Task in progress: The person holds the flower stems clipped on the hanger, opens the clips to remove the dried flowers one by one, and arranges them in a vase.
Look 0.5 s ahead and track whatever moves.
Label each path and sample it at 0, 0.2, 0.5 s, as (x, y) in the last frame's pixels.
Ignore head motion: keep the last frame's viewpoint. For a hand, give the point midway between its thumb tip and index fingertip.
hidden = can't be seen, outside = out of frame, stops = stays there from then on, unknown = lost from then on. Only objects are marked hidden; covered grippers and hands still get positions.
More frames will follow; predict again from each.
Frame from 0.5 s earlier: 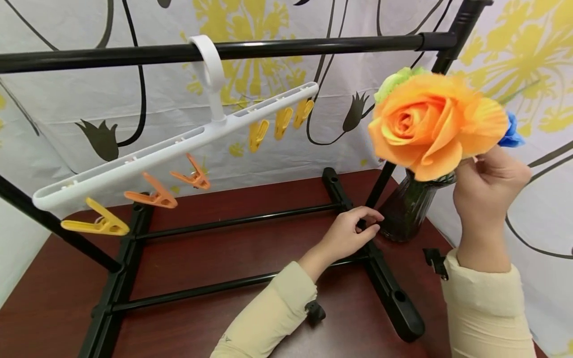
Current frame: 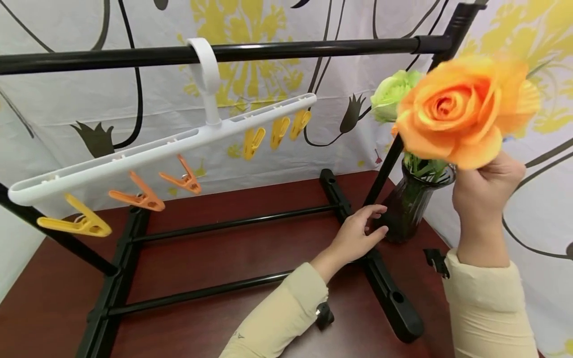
left hand: (392, 218) (400, 214) (406, 207)

